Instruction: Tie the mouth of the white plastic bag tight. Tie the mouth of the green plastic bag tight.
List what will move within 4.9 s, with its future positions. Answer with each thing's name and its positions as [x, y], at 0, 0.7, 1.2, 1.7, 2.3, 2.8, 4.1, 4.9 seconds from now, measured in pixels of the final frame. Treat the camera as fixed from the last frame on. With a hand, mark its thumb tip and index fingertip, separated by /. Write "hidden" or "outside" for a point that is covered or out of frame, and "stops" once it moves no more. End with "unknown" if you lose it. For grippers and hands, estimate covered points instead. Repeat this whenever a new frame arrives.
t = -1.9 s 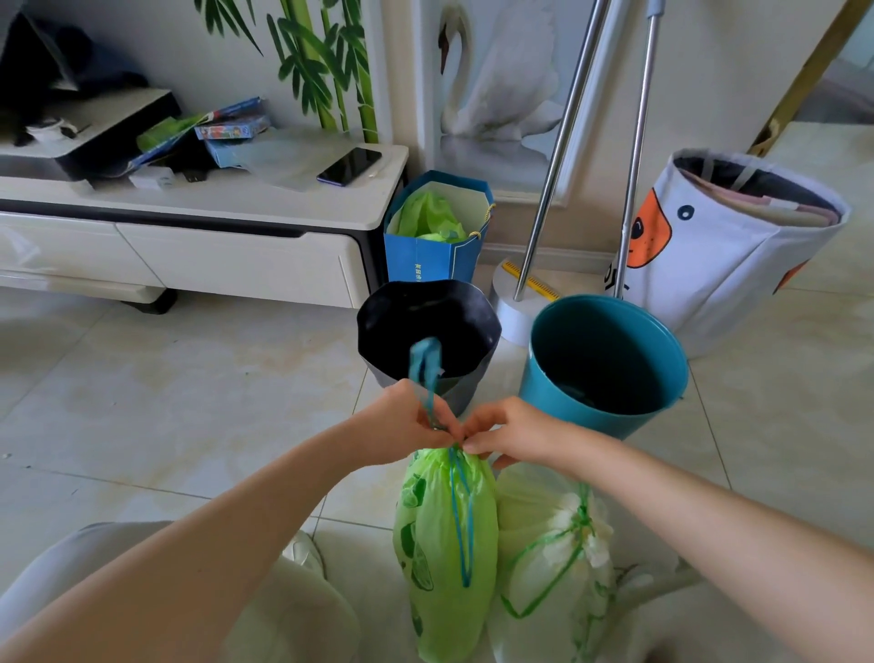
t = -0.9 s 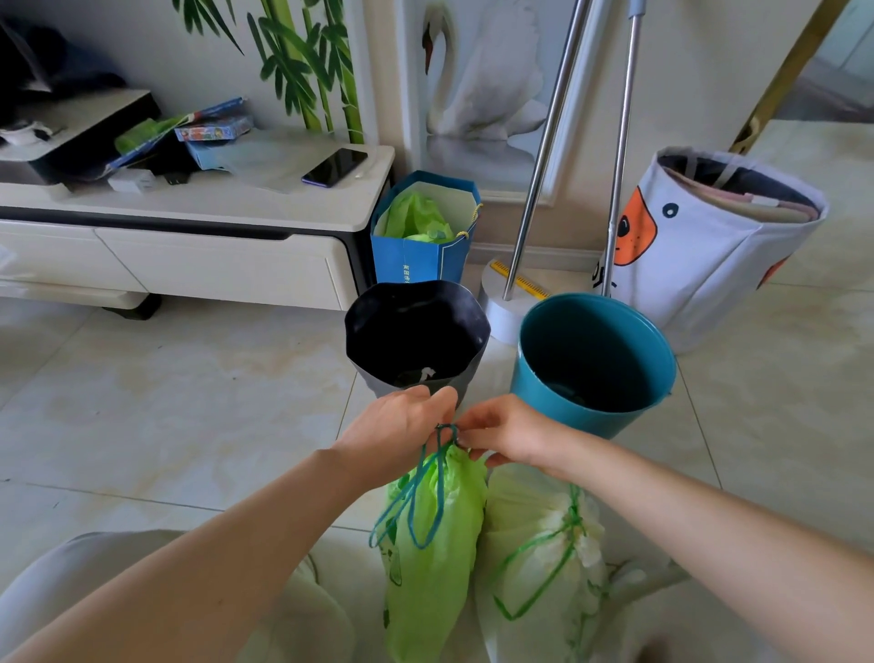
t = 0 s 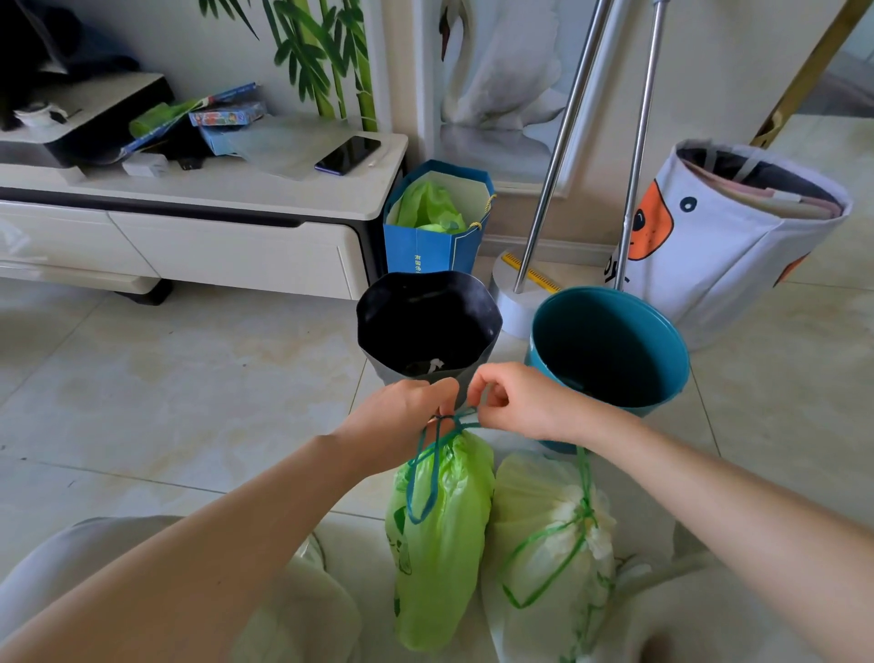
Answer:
green plastic bag with blue drawstring: [440, 533] [442, 539] [447, 547] [434, 543] [431, 536] [438, 503] [441, 499] [464, 537]
white plastic bag with green drawstring: [548, 555] [548, 555] [548, 555] [548, 555] [548, 555] [548, 555] [558, 590] [584, 605]
left hand: [450, 416]/[445, 408] [451, 429]/[439, 425] [357, 364]/[362, 388] [313, 456]/[298, 476] [404, 321]/[423, 337] [444, 289]/[467, 293] [486, 310]/[498, 314] [535, 335]/[542, 369]
right hand: [478, 411]/[470, 406] [528, 345]/[531, 366] [544, 343]/[539, 354] [557, 400]/[553, 406] [492, 323]/[469, 329] [470, 341]/[452, 357] [542, 532]/[519, 511] [638, 457]/[662, 467]

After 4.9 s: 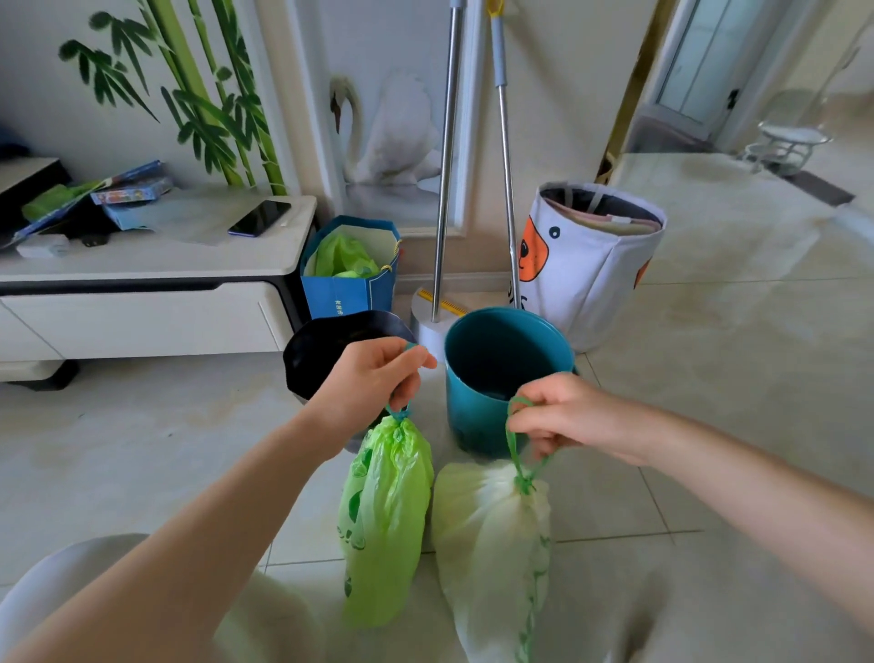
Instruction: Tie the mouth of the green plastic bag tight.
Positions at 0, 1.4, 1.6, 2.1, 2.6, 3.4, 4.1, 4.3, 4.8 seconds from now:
green plastic bag with blue drawstring: [385, 517] [743, 387] [747, 345] outside outside hidden hidden hidden hidden
white plastic bag with green drawstring: [493, 555] [819, 435] [816, 375] outside outside hidden hidden hidden hidden
left hand: [419, 345]/[431, 371] [801, 281]/[815, 297] [826, 287]/[829, 302] outside outside unknown
right hand: [509, 424]/[526, 428] [853, 300]/outside [866, 286]/outside outside outside unknown

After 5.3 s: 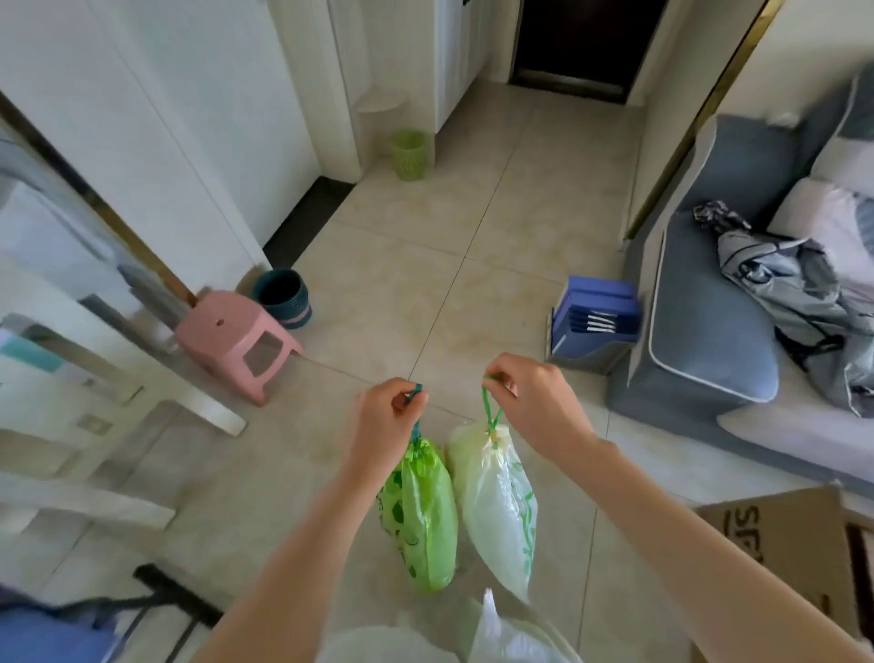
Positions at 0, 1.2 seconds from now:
green plastic bag with blue drawstring: [419, 511] [463, 102]
white plastic bag with green drawstring: [494, 503] [494, 109]
left hand: [425, 390]/[421, 407] [481, 57]/[480, 64]
right hand: [492, 382]/[490, 387] [520, 53]/[518, 59]

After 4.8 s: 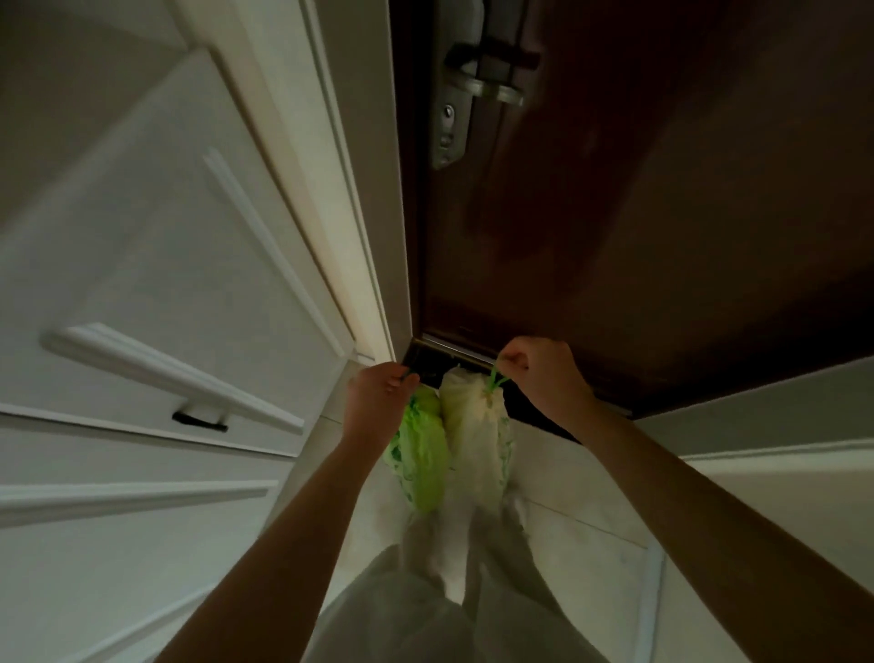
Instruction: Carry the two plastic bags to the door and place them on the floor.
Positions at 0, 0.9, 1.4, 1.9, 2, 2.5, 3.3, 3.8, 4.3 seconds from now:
green plastic bag with blue drawstring: [419, 448] [430, 393] [410, 383] [383, 364] [382, 363] [388, 364] [380, 363] stops
white plastic bag with green drawstring: [477, 437] [472, 376] [449, 358] [436, 345] [433, 349] [428, 347] [410, 352] stops
left hand: [410, 377]/[414, 382] [402, 385]/[402, 384] [376, 374]/[377, 372] [359, 349]/[360, 346] [361, 348]/[362, 345] [361, 342]/[362, 339] [355, 345]/[356, 343] stops
right hand: [500, 359]/[500, 361] [462, 340]/[461, 341] [447, 314]/[445, 319] [425, 309]/[421, 315] [420, 313]/[415, 318] [425, 296]/[421, 302] [416, 300]/[408, 303] [400, 317]/[392, 317] [409, 321]/[405, 323]

